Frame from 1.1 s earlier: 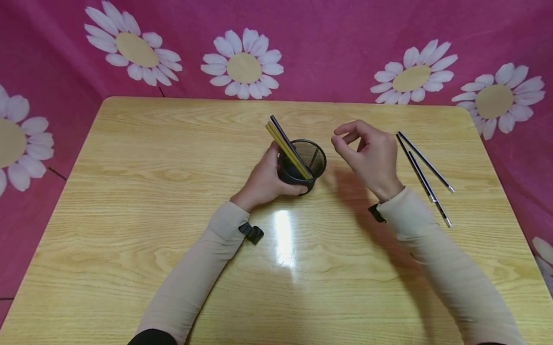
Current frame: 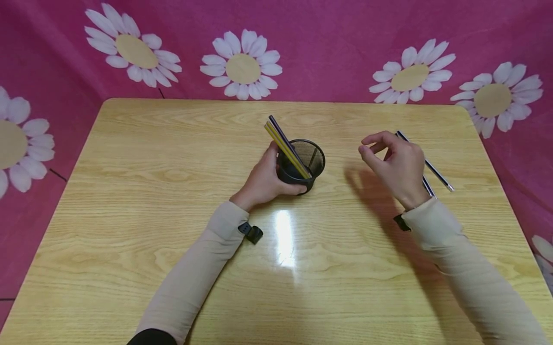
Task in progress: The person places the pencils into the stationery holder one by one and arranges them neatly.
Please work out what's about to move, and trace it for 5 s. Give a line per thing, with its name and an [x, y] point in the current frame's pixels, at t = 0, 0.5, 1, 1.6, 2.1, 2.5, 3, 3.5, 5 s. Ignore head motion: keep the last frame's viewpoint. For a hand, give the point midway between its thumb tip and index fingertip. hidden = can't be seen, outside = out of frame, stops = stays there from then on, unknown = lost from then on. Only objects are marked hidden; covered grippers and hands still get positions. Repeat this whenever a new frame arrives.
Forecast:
right hand: [363, 145] [371, 149] [381, 152] [393, 159] [400, 161] [408, 165] [415, 171] [418, 175] [426, 175]

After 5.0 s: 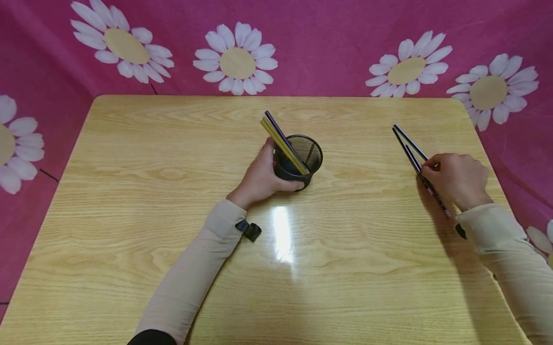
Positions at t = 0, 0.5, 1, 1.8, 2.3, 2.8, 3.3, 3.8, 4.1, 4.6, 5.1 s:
black pencil with silver end: [428, 181] [428, 181] [428, 181] [430, 182] [430, 181] [435, 173] [417, 159] [394, 153] [385, 151] [371, 145] [358, 137]
right hand: [422, 169] [422, 170] [422, 171] [422, 170] [422, 170] [426, 161] [415, 149] [393, 146] [385, 146] [371, 141] [360, 135]

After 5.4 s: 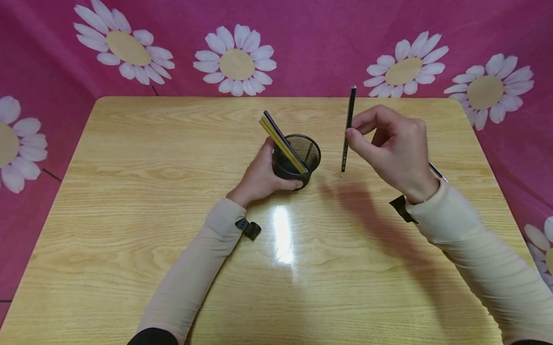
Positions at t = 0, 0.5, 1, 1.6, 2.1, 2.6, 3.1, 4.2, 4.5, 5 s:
black pencil with silver end: [348, 131] [338, 124] [331, 117] [310, 130] [296, 140] [288, 145] [282, 147] stops
right hand: [351, 131] [341, 126] [333, 121] [313, 131] [301, 139] [294, 146] [287, 150] [302, 140] [325, 135] [357, 143]

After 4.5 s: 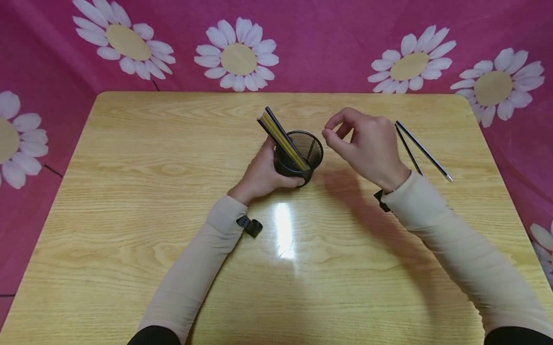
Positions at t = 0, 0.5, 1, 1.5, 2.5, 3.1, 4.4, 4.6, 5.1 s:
black pencil with silver end: [413, 158] [413, 158] [413, 158] [413, 158] [412, 157] [412, 157] [392, 145] [389, 142] [376, 139]
right hand: [328, 132] [361, 140] [390, 146] [409, 149] [410, 156] [410, 158] [394, 146] [390, 144] [378, 142]

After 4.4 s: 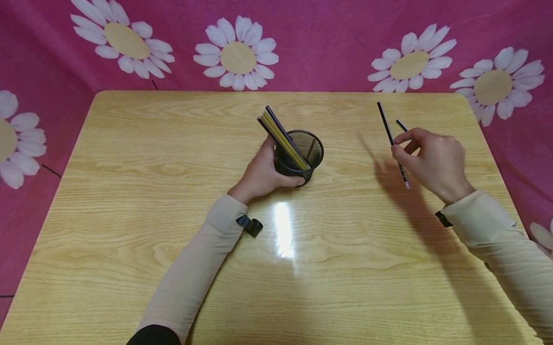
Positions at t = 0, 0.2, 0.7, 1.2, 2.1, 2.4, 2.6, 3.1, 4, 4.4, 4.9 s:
black pencil with silver end: [393, 145] [390, 141] [377, 138] [357, 133] [340, 126] [330, 121] [330, 114] [318, 108] [299, 129] [296, 134] [291, 137]
right hand: [394, 145] [391, 143] [378, 141] [361, 138] [344, 136] [337, 131] [336, 127] [323, 119] [306, 135] [303, 139] [299, 142]

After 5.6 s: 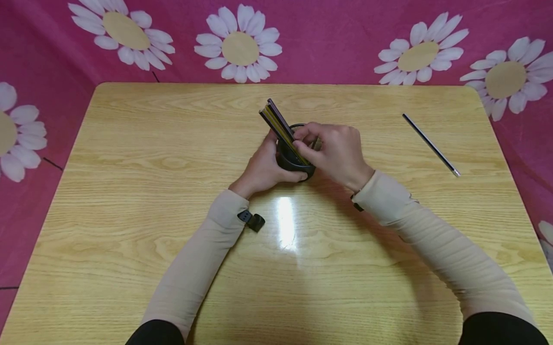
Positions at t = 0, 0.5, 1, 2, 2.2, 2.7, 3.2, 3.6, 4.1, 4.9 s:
right hand: [299, 141] [298, 141] [299, 139] [339, 126] [345, 127] [360, 130] [377, 133] [384, 136] [395, 137] [414, 136]

